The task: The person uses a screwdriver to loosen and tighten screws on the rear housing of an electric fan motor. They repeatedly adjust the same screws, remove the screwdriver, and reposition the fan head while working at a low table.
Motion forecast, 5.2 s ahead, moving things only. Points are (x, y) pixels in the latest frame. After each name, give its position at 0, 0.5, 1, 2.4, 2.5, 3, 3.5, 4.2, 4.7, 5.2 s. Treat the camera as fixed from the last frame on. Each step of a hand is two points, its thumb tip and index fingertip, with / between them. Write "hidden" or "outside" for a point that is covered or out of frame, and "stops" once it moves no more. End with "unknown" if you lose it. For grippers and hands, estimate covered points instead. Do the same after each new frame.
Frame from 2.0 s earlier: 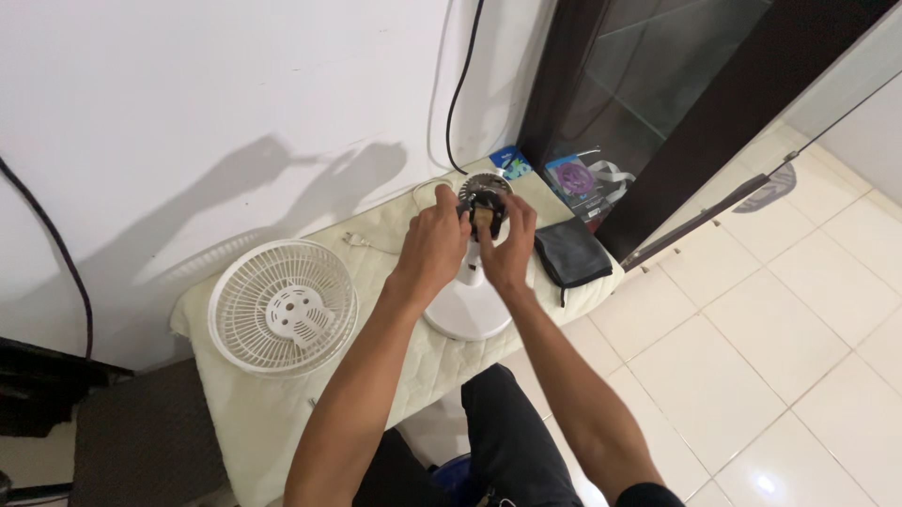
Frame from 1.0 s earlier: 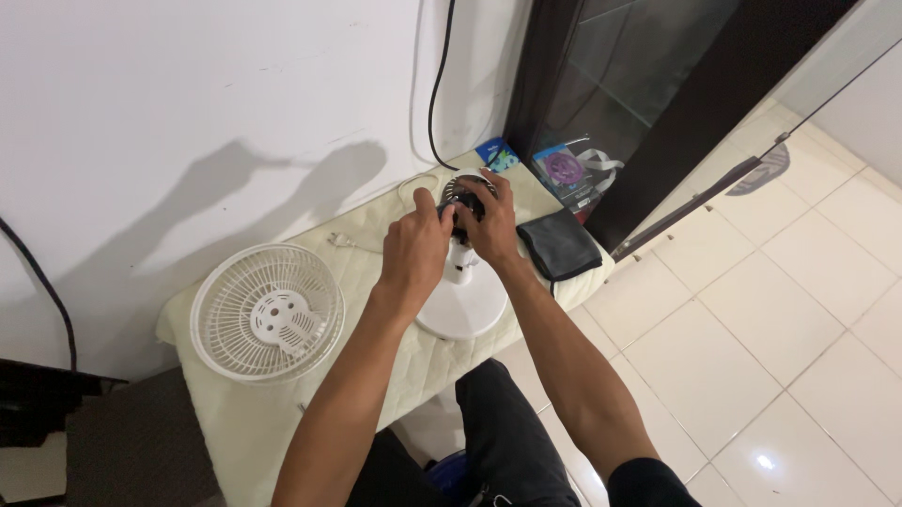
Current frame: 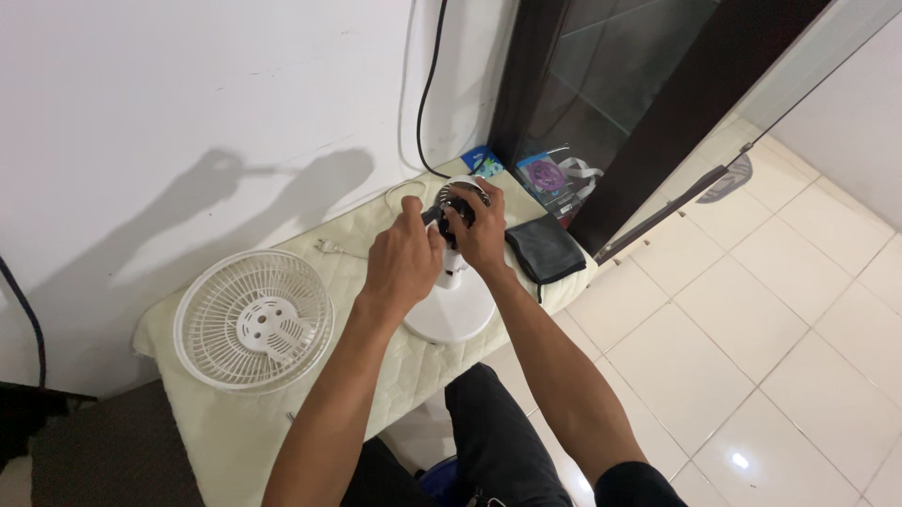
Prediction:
black-handled screwdriver: (430, 215) (431, 215) (428, 215) (431, 222) (433, 223) (442, 220) (444, 227) stops
left hand: (433, 226)/(417, 214) (437, 220)/(418, 220) (436, 222)/(412, 215) (442, 223)/(417, 236) (448, 222)/(420, 242) (457, 224)/(442, 214) (471, 230)/(445, 217) (461, 239)/(454, 214) (459, 240)/(457, 216) (454, 241)/(451, 221)
right hand: (448, 211)/(454, 189) (448, 211)/(454, 189) (449, 212)/(456, 190) (446, 212)/(452, 189) (447, 213)/(452, 189) (448, 220)/(456, 188) (449, 228)/(448, 210) (449, 229)/(449, 215) (449, 225)/(450, 215) (451, 232)/(439, 237)

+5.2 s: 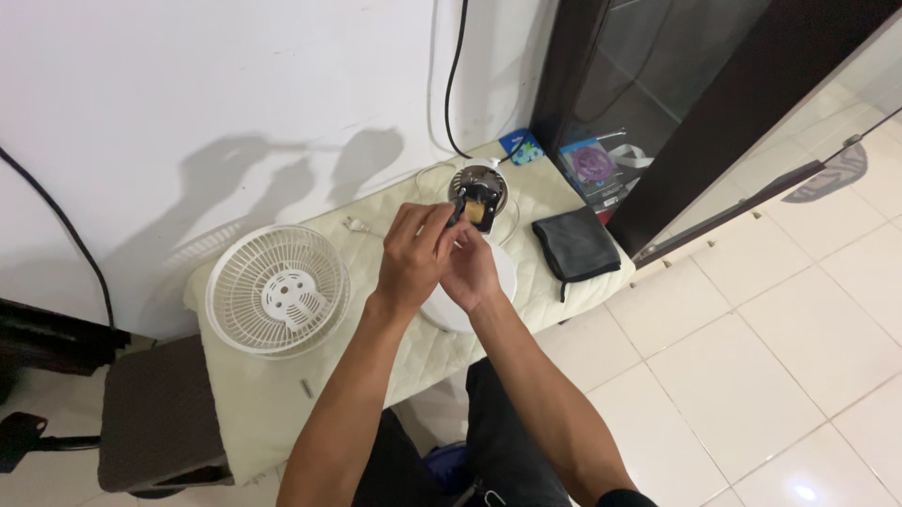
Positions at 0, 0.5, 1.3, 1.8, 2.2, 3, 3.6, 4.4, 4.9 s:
left hand: (454, 228)/(450, 207) (453, 234)/(456, 209) (451, 231)/(457, 209) (448, 234)/(455, 213) (453, 234)/(454, 212) (455, 238)/(460, 220) (453, 237)/(459, 227) (456, 241)/(460, 232) (455, 237)/(450, 224)
right hand: (464, 218)/(450, 222) (464, 208)/(449, 205) (472, 209)/(452, 202) (469, 209)/(448, 204) (471, 208)/(450, 203) (464, 227)/(463, 212) (455, 227)/(460, 211) (454, 239)/(476, 227) (459, 237)/(444, 214)

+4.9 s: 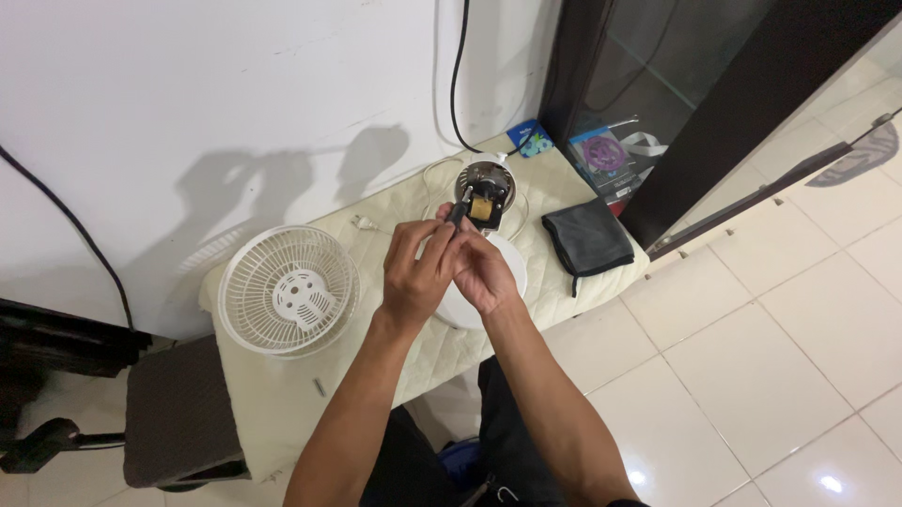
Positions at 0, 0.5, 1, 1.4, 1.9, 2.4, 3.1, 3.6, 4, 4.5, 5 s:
right hand: (463, 233)/(448, 210) (469, 218)/(449, 211) (472, 212)/(451, 211) (477, 211)/(455, 207) (474, 211)/(454, 210) (477, 210)/(454, 209) (481, 204)/(459, 205) (457, 231)/(472, 212) (470, 222)/(471, 206) (464, 220)/(466, 201) (459, 222)/(471, 199)

